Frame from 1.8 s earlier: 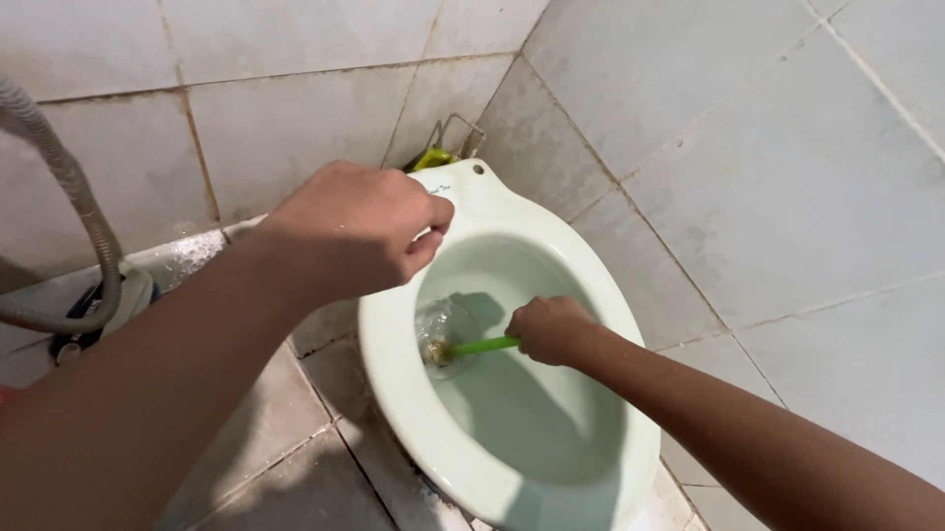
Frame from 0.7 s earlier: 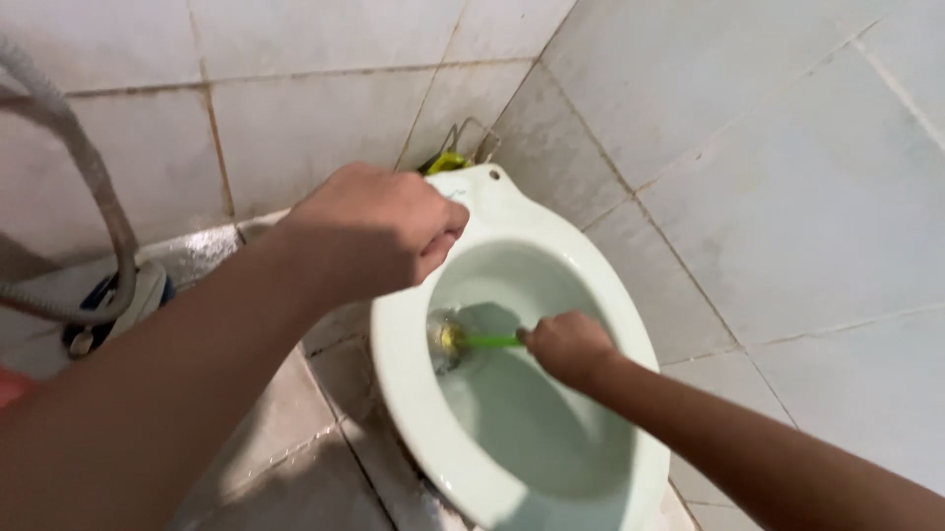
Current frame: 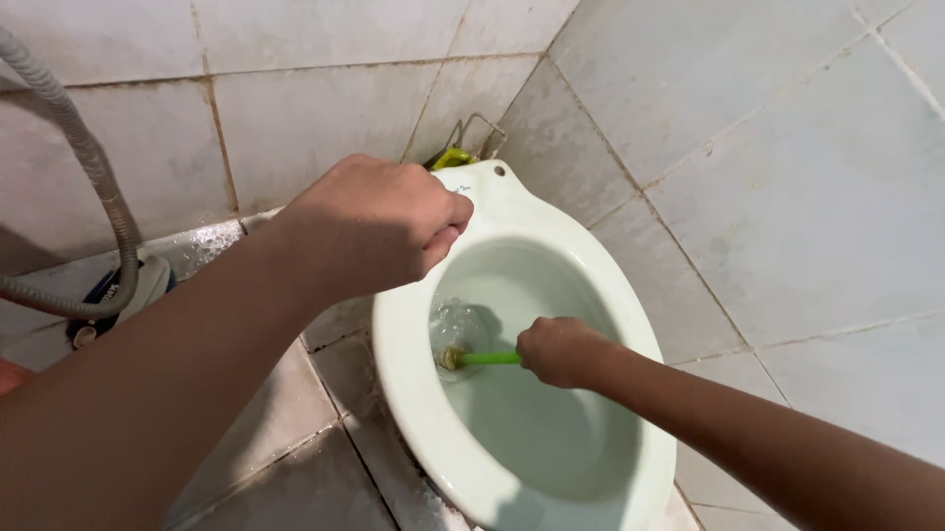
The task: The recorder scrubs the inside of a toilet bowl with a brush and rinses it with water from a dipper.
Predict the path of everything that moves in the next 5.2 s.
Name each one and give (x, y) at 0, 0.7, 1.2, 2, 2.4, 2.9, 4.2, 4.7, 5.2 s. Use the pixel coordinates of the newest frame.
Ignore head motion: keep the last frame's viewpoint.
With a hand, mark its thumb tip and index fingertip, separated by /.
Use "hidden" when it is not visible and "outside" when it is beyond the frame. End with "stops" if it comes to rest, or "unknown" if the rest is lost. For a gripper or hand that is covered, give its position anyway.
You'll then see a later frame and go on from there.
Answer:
green-handled toilet brush: (487, 358) (478, 324) (486, 358) (495, 343) (495, 345) (482, 351) (492, 358) (479, 336) (485, 362)
right hand: (538, 365)/(542, 364) (541, 336)/(520, 321) (531, 360)/(535, 363) (557, 343)/(531, 333) (542, 347)/(543, 343) (521, 347)/(527, 345) (534, 364)/(537, 358) (515, 342)/(516, 343) (528, 367)/(532, 370)

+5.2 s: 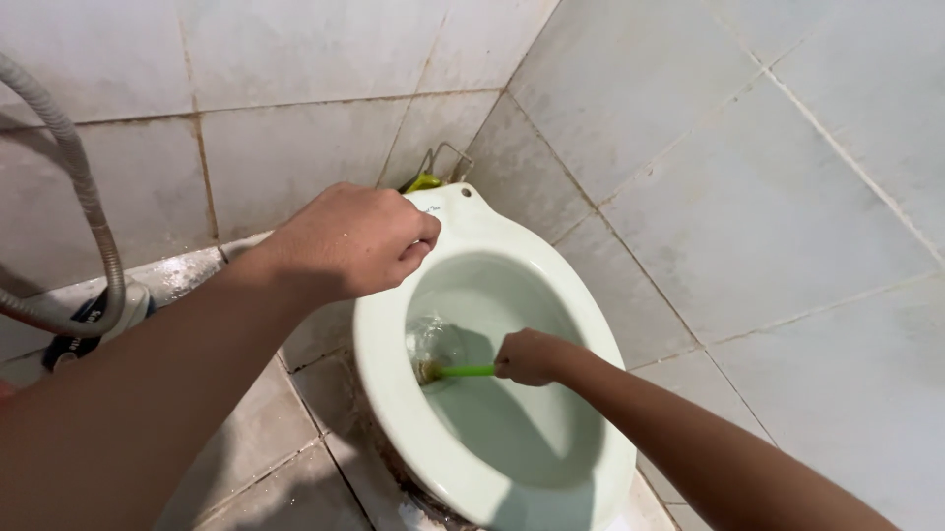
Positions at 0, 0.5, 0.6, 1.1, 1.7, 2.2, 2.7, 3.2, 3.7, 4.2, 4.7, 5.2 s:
green-handled toilet brush: (462, 372) (455, 346) (459, 352) (478, 378) (466, 353) (460, 356) (459, 371) (454, 353) (492, 364) (615, 285) (482, 151) (432, 177)
left hand: (414, 250)/(417, 253) (413, 252)/(416, 253) (413, 248)/(417, 252) (416, 251)/(422, 254) (411, 252)/(415, 256) (417, 248)/(422, 254) (421, 256)/(422, 261) (423, 258)/(423, 260) (419, 247)/(418, 249) (383, 200)/(384, 206) (381, 205)/(379, 204) (357, 214)/(360, 209)
right hand: (504, 374)/(507, 377) (499, 354)/(496, 352) (501, 358)/(497, 354) (521, 388)/(518, 385) (514, 356)/(506, 353) (506, 364)/(507, 373) (502, 379)/(501, 374) (502, 359)/(497, 358) (548, 386)/(539, 370) (714, 335)/(692, 310) (522, 158)/(515, 153) (440, 142)/(436, 110)

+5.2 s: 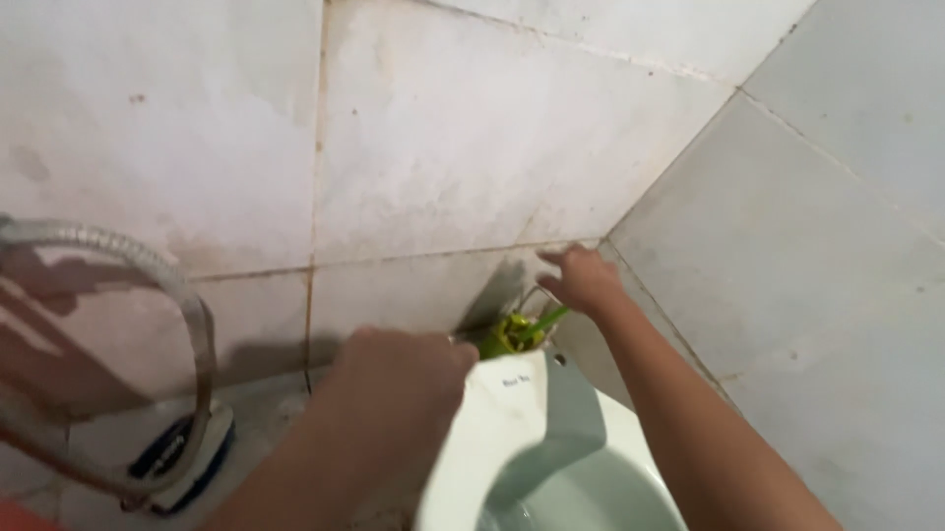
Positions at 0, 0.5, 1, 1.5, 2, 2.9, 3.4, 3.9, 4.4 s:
left hand: (449, 391)/(452, 384) (429, 357)/(434, 363) outside outside outside unknown
right hand: (543, 289)/(542, 257) (460, 306)/(444, 260) outside outside outside outside unknown

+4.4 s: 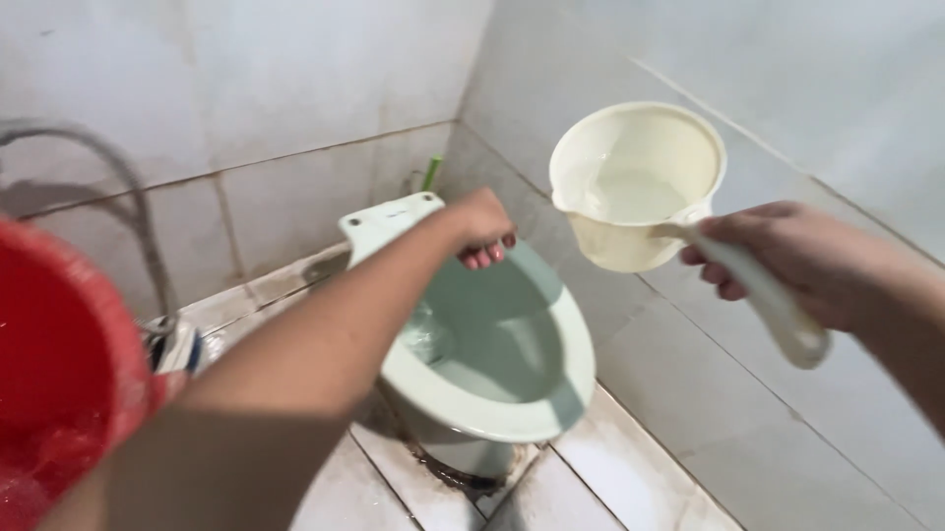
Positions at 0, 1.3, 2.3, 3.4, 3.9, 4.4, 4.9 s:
cream plastic water dipper: (638, 187) (646, 192) (507, 144) outside outside outside (629, 259)
left hand: (507, 237)/(507, 247) (518, 261)/(507, 265) (437, 225)/(431, 224) outside outside outside (481, 315)/(478, 328)
right hand: (713, 220)/(692, 251) (640, 259)/(639, 286) (564, 261)/(585, 239) (83, 518)/(57, 499) outside (294, 317)/(308, 377) (707, 365)/(699, 402)

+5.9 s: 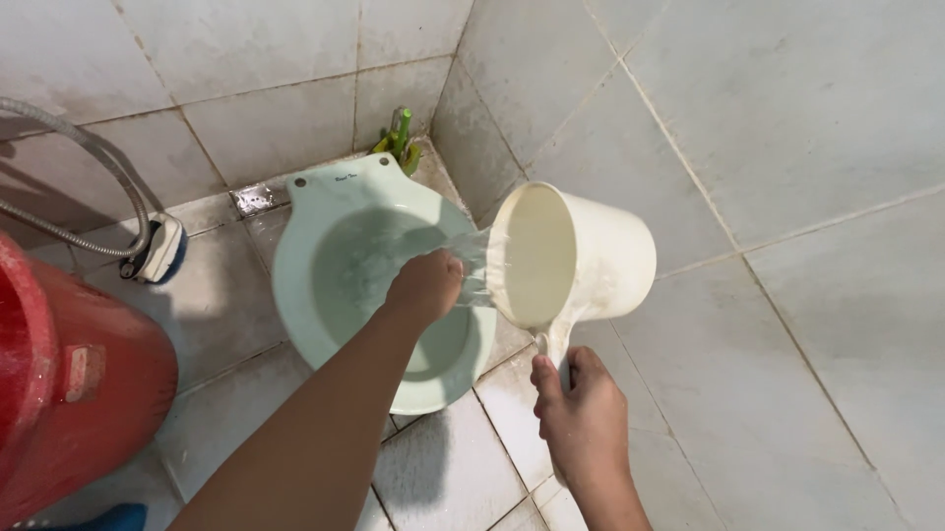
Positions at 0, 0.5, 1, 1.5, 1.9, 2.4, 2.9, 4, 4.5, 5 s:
cream plastic water dipper: (565, 261) (545, 220) (177, 280) outside (5, 353) outside outside (518, 333) (574, 279) (599, 210)
left hand: (456, 265)/(450, 269) (451, 259)/(443, 267) (99, 299)/(124, 296) outside outside outside outside (427, 306)/(429, 307) (457, 286)/(451, 275) (469, 257)/(461, 245)
right hand: (537, 358)/(545, 386) (515, 348)/(542, 353) (272, 428)/(288, 390) outside (79, 359)/(73, 347) outside/(29, 411) outside (546, 429)/(535, 462) (568, 379)/(568, 394) (570, 324)/(593, 319)

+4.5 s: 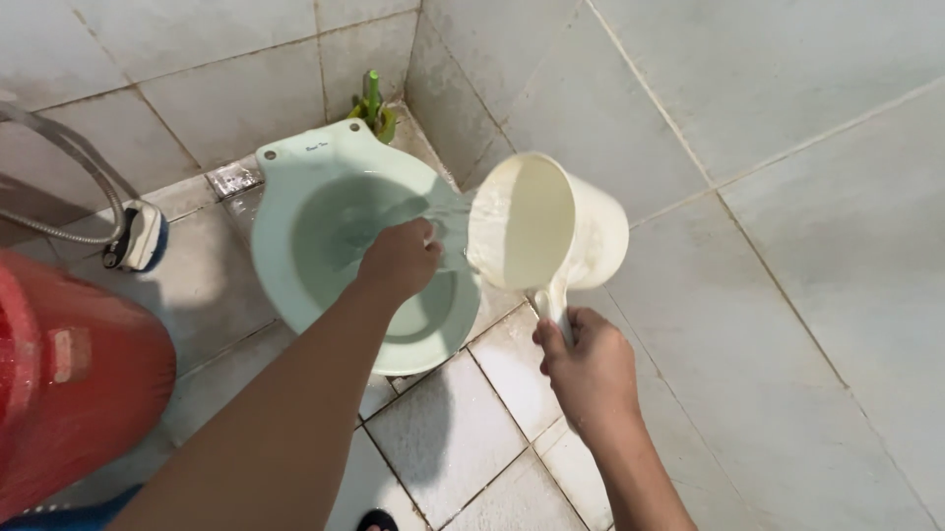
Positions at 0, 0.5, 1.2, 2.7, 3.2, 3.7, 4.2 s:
cream plastic water dipper: (543, 226) (563, 154) (405, 131) outside outside (269, 306) (508, 280)
left hand: (436, 246)/(430, 237) (446, 217)/(437, 206) (249, 191)/(260, 173) outside outside (190, 323)/(205, 318) (416, 279)/(413, 278)
right hand: (543, 322)/(546, 337) (541, 269)/(565, 263) (449, 298)/(475, 274) outside outside (379, 437)/(365, 434) (533, 396)/(531, 426)

